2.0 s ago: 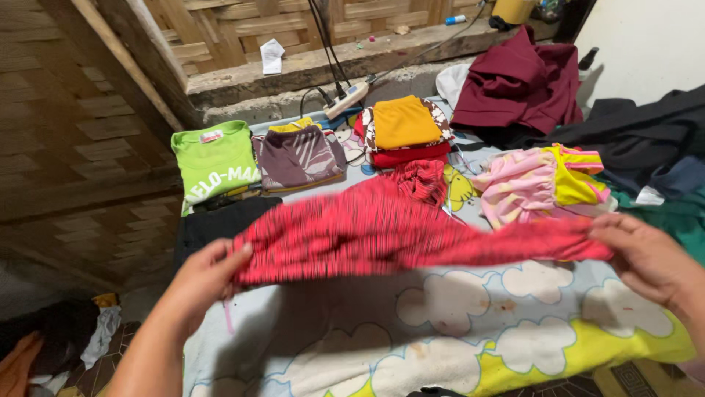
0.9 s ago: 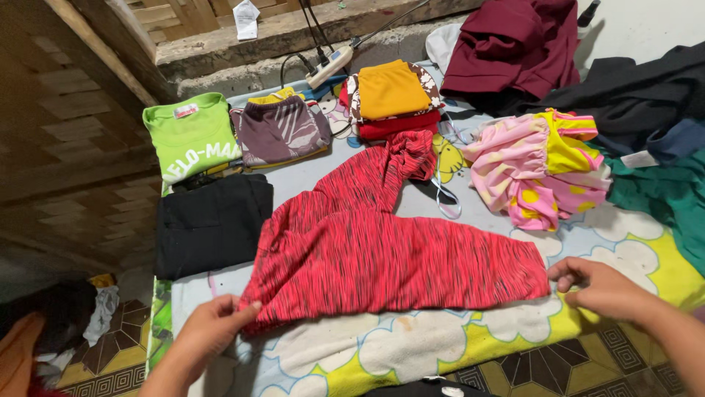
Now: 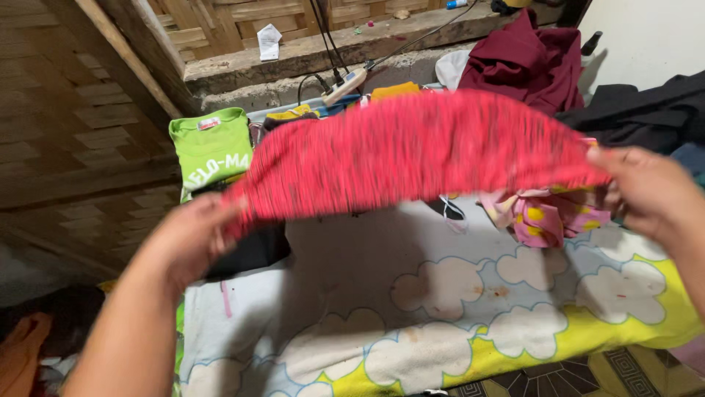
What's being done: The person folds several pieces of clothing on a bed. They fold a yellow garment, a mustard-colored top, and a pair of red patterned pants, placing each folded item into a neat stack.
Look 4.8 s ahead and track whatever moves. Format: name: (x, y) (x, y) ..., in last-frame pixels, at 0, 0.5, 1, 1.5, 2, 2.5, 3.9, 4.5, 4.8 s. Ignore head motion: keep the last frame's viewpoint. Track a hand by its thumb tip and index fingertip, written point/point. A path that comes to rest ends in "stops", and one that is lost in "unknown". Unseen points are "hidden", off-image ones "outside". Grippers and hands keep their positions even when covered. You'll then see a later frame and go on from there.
red patterned pants: (402, 152) (371, 263) (373, 262) (371, 260) (374, 260) (372, 267) (370, 275) stops
left hand: (242, 202)/(241, 207) (271, 332)/(264, 332) (270, 265)/(258, 275) (385, 332)/(375, 314) (357, 323)/(360, 310) (361, 309)/(352, 309) (307, 341)/(319, 318) (270, 373)/(282, 350) (297, 352)/(296, 332)
right hand: (595, 155)/(597, 165) (562, 286)/(578, 298) (539, 236)/(552, 247) (469, 316)/(471, 286) (570, 280)/(561, 263) (519, 274)/(510, 255) (545, 287)/(562, 291) (564, 297)/(576, 286) (555, 278)/(558, 258)

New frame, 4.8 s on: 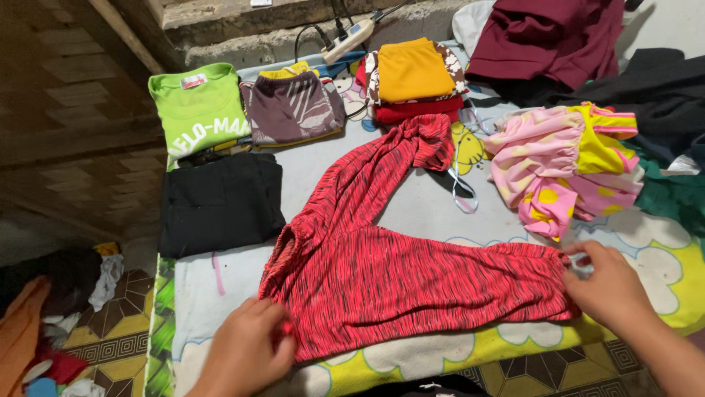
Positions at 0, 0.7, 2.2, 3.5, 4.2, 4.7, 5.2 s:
red patterned pants: (369, 265) (392, 258) (380, 261) (372, 258) (379, 265) (379, 259) (366, 252)
left hand: (287, 337)/(286, 317) (433, 222)/(434, 215) (382, 356)/(383, 340) (250, 224)/(238, 225) (260, 232)/(258, 220) (232, 239)/(239, 230) (257, 225)/(230, 231)
right hand: (565, 273)/(572, 252) (558, 237)/(562, 232) (570, 297)/(582, 286) (488, 124)/(494, 109) (439, 209)/(436, 193) (510, 130)/(512, 117) (450, 167)/(453, 146)

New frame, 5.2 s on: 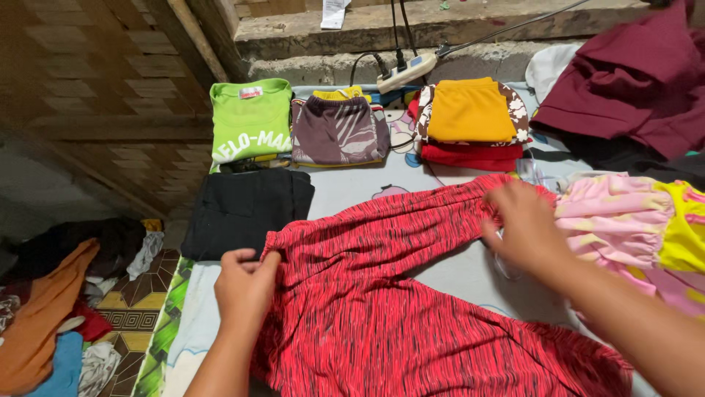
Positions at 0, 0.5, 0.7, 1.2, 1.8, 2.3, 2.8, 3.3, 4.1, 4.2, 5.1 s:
red patterned pants: (380, 300) (378, 304) (381, 304) (364, 328) (379, 341) (382, 332) (386, 323) (381, 307) (366, 312) (365, 306) (374, 300)
left hand: (275, 253)/(249, 254) (281, 323)/(277, 329) (250, 311)/(265, 322) (229, 361)/(202, 392) (392, 309)/(382, 297) (377, 307)/(370, 291) (309, 235)/(307, 231) (321, 218)/(306, 224) (350, 279)/(320, 237) (332, 278)/(306, 242) (394, 238)/(389, 211)
right hand: (484, 221)/(490, 200) (570, 363)/(625, 332) (574, 375)/(608, 375) (596, 382)/(622, 388) (508, 209)/(508, 231) (534, 238)/(548, 207) (485, 210)/(491, 199) (491, 189)/(516, 187) (444, 232)/(435, 203) (458, 217)/(455, 186) (403, 237)/(390, 209)

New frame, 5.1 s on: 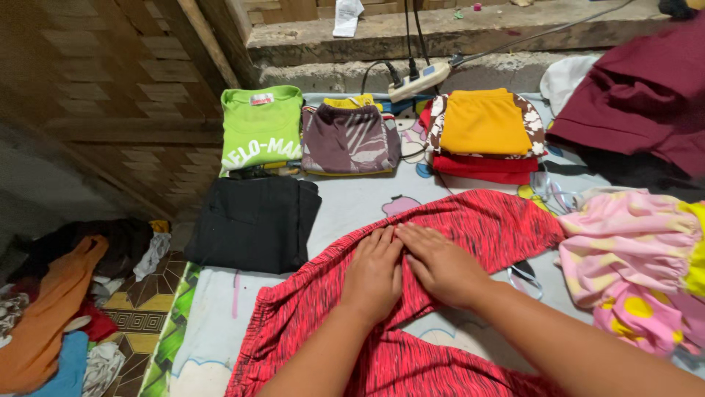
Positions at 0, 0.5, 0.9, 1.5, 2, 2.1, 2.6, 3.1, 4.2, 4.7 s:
red patterned pants: (380, 325) (373, 329) (376, 324) (378, 355) (400, 390) outside outside outside (401, 342) (402, 332)
left hand: (404, 261)/(400, 232) (394, 256)/(373, 224) (372, 246)/(358, 215) (330, 284)/(317, 273) (230, 356)/(234, 344) outside/(240, 393) outside/(229, 387) (258, 394)/outside (277, 337)/(250, 303) (368, 278)/(362, 273)
right hand: (413, 260)/(400, 229) (440, 230)/(442, 199) (475, 216)/(484, 194) (501, 253)/(507, 233) (635, 369)/(634, 352) outside outside outside (546, 334)/(573, 308) (468, 298)/(477, 291)

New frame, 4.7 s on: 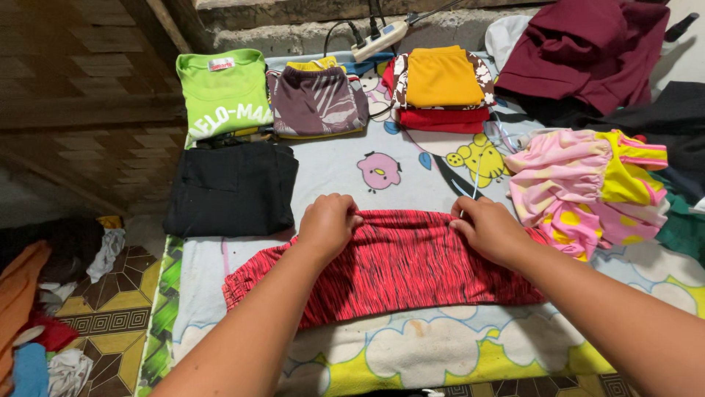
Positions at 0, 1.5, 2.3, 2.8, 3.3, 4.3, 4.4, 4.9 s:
red patterned pants: (397, 262) (396, 265) (391, 264) (387, 270) (388, 280) (379, 270) stops
left hand: (362, 219)/(354, 216) (415, 284)/(405, 240) (370, 279)/(364, 248) (270, 290)/(229, 298) (258, 276)/(210, 262) (325, 210)/(328, 201) (329, 207)/(328, 205) (383, 277)/(374, 243)
right hand: (450, 225)/(457, 218) (578, 283)/(577, 280) (574, 296)/(569, 287) (520, 253)/(572, 243) (527, 264)/(553, 237) (438, 240)/(437, 228) (450, 235)/(459, 226) (446, 251)/(451, 225)

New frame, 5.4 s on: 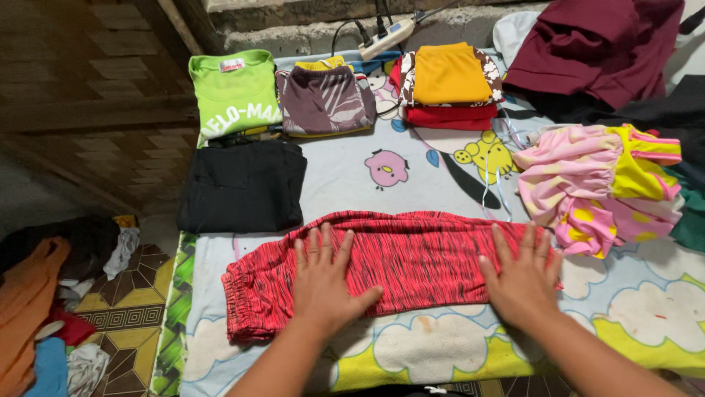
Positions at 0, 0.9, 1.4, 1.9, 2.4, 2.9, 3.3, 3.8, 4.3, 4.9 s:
red patterned pants: (391, 265) (391, 266) (388, 268) (395, 273) (391, 268) (413, 266) (436, 260) (426, 263) stops
left hand: (380, 283)/(349, 225) (380, 262)/(374, 235) (304, 270)/(290, 234) (368, 290)/(354, 246) (249, 288)/(208, 287) (306, 255)/(271, 253) (400, 266)/(381, 225) (369, 277)/(324, 227) (367, 259)/(373, 229) (375, 311)/(349, 255)
right hand: (477, 258)/(495, 222) (405, 275)/(404, 232) (486, 263)/(497, 223) (432, 280)/(438, 238) (519, 271)/(566, 249) (517, 265)/(534, 272) (518, 253)/(548, 257) (385, 277)/(383, 234) (377, 296)/(368, 256) (406, 297)/(406, 248)

